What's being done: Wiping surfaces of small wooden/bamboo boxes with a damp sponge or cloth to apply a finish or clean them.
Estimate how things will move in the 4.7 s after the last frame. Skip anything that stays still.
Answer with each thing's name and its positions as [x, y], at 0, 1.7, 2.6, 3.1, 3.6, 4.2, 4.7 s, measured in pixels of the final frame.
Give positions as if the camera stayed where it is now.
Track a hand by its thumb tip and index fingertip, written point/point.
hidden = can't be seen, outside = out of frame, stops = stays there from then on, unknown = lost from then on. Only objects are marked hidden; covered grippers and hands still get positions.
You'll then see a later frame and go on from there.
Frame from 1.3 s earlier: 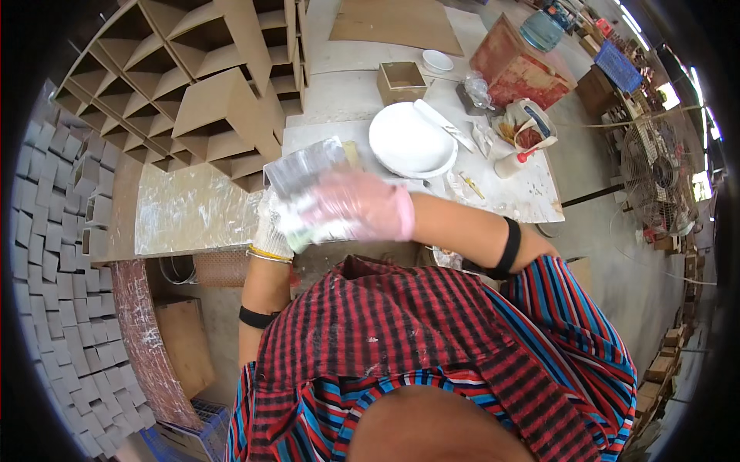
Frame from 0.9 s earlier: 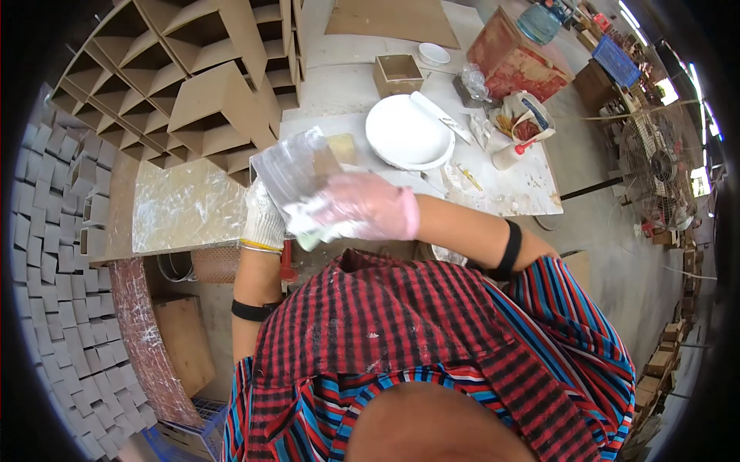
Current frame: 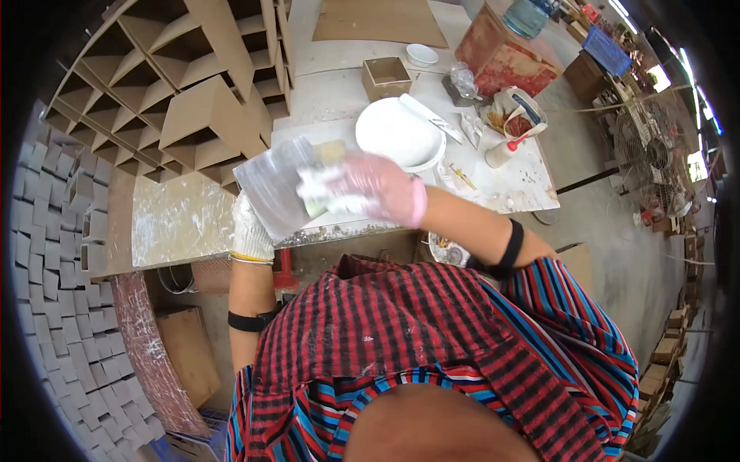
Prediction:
white-coated wooden box: [281, 188] [291, 193] [295, 180] [284, 179] [293, 174] [302, 183] [304, 188]
green cloth: [314, 199] [317, 162] [336, 142] [325, 153] [305, 222] [284, 252] [303, 251]
left hand: [259, 186]/[267, 165] [265, 178]/[279, 164] [258, 170]/[277, 158] [265, 176]/[277, 159] [268, 184]/[300, 170] [289, 201]/[302, 189] [284, 193]/[306, 181]
right hand: [337, 203]/[311, 185] [331, 181]/[313, 167] [334, 153]/[325, 132] [319, 170]/[305, 151] [321, 230]/[292, 207] [304, 238]/[280, 231] [315, 229]/[291, 218]

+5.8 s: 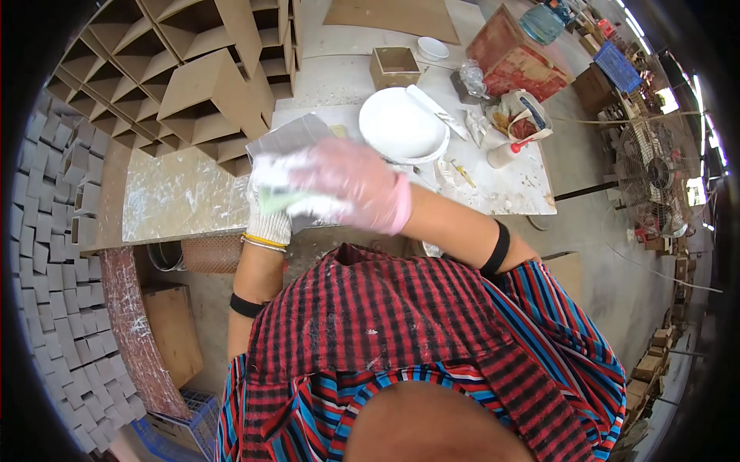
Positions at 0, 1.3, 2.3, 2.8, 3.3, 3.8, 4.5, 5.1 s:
white-coated wooden box: [289, 147] [301, 176] [303, 206] [267, 217] [194, 262] [94, 269] [68, 202] [78, 192]
green cloth: [281, 199] [295, 128] [282, 119] [277, 135] [314, 207] [273, 229] [189, 277] [190, 279]
left hand: [267, 168]/[290, 154] [259, 152]/[289, 139] [267, 192]/[283, 180] [233, 225]/[238, 202] [176, 266]/[179, 247] [74, 263]/[81, 249] [62, 186]/[72, 181] [79, 187]/[79, 185]
right hand: [302, 200]/[269, 180] [304, 146]/[279, 120] [282, 131]/[268, 107] [290, 123]/[278, 94] [319, 195]/[311, 178] [279, 221]/[270, 209] [191, 274]/[196, 262] [190, 275]/[198, 266]

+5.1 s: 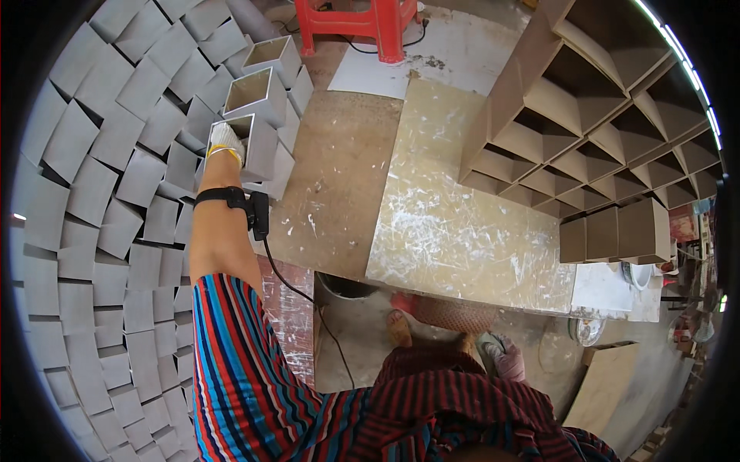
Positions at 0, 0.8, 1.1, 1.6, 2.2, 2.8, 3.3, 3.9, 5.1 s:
white-coated wooden box: [251, 146] [256, 218] stops
green cloth: [489, 351] [488, 348] [504, 345] [591, 343] [607, 277] stops
brown wooden box: [643, 231] [643, 231] [643, 231] [643, 231] [649, 227] [584, 321] [572, 311] [566, 307] [572, 306]
yellowish sponge rag: [614, 260] [614, 260] [614, 260] [614, 260] [614, 260] [592, 245] [613, 293] [587, 302] [602, 294]
left hand: [238, 136]/[235, 131] [222, 103]/[235, 96] [296, 153]/[316, 147] [633, 273]/[621, 254] [656, 230]/[646, 220] [585, 336]/[576, 324] [564, 315]/[560, 303] [560, 307]/[552, 291] [563, 297]/[563, 289]
right hand: [489, 347]/[491, 335] [488, 344]/[489, 330] [495, 341]/[495, 326] [582, 338]/[582, 324] [595, 275]/[600, 259] [594, 255]/[592, 243] [608, 303]/[610, 286] [583, 311]/[579, 300] [596, 303]/[594, 292]

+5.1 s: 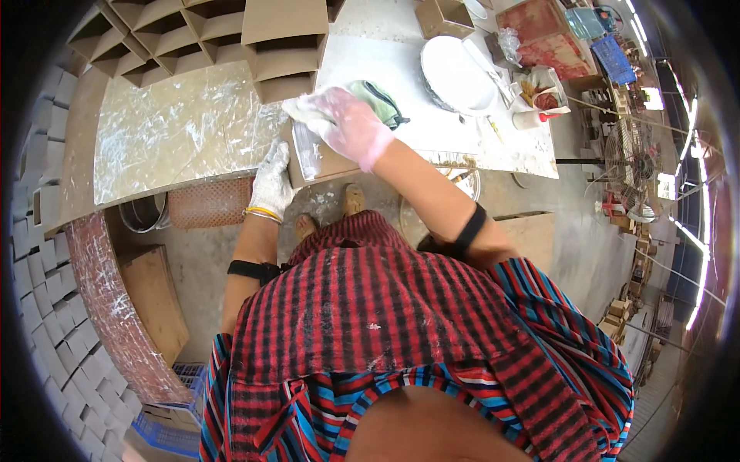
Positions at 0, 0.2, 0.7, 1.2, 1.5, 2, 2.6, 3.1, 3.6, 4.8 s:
brown wooden box: [320, 152] [319, 149] [322, 152] [328, 153] [322, 148] [334, 136] [338, 140] [340, 141] [340, 148] [333, 145]
yellowish sponge rag: [301, 111] [287, 142] [284, 114] [367, 125] [360, 161] [358, 104] [377, 119] [383, 153] [378, 167] [346, 172]
left hand: [281, 144]/[292, 134] [280, 148]/[288, 139] [280, 142]/[292, 135] [279, 144]/[289, 137] [279, 144]/[289, 136] [302, 136]/[298, 126] [311, 139]/[299, 126] [315, 140]/[307, 123] [315, 144]/[309, 125] [298, 143]/[294, 130]
right hand: [306, 129]/[298, 115] [298, 155]/[287, 147] [303, 121]/[293, 111] [375, 133]/[360, 117] [367, 166]/[366, 157] [366, 109]/[362, 97] [382, 120]/[383, 113] [389, 154]/[390, 147] [379, 169]/[373, 168] [353, 152]/[342, 146]

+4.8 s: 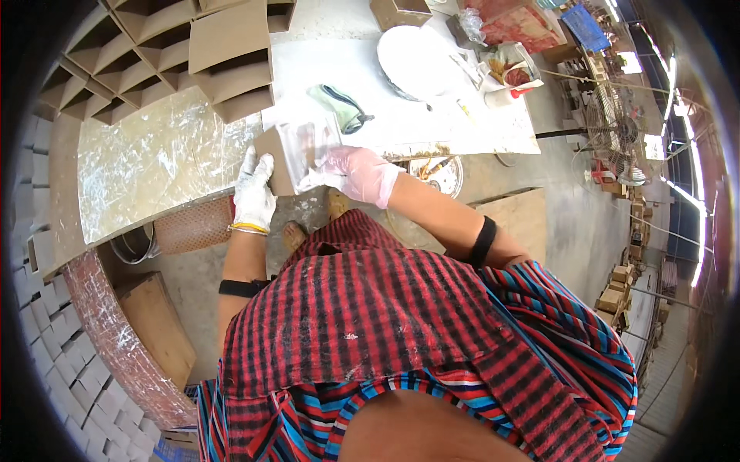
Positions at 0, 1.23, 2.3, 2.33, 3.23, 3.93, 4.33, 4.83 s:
green cloth: [340, 109] [340, 109] [340, 109] [340, 109] [340, 109] [340, 109] [340, 109] [330, 90]
brown wooden box: [299, 154] [292, 155] [256, 213] [256, 214] [260, 202] [288, 165] [291, 163] [294, 158]
yellowish sponge rag: [312, 180] [303, 125] outside outside outside [327, 61] [335, 57] [335, 57]
left hand: [265, 157]/[260, 145] [254, 162]/[258, 148] [266, 180]/[263, 177] [268, 179]/[264, 177] [270, 175]/[266, 170] [248, 175]/[256, 164] [253, 171]/[262, 158] [256, 167]/[265, 157]
right hand: [316, 159]/[305, 155] [316, 127]/[308, 111] outside outside outside [337, 62]/[335, 57] [329, 108]/[325, 81] [336, 111]/[332, 84]

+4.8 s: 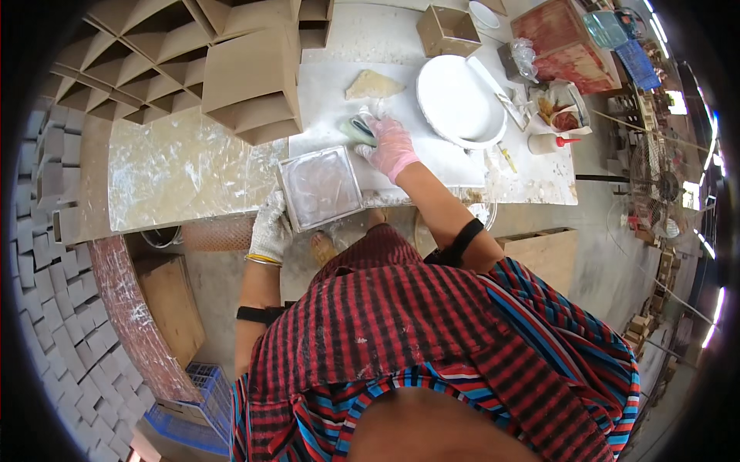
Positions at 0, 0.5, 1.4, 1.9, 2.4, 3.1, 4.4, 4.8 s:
green cloth: [358, 129] [369, 145] stops
yellowish sponge rag: [373, 84] [359, 89] [304, 165] [307, 168] [303, 173] [318, 160] [335, 171] [313, 226]
right hand: [369, 142]/[367, 113] [372, 95]/[374, 81] [313, 185]/[306, 159] [315, 182]/[313, 158] [311, 184]/[306, 158] [322, 173]/[321, 151] [352, 177]/[346, 167] [333, 210]/[322, 201]

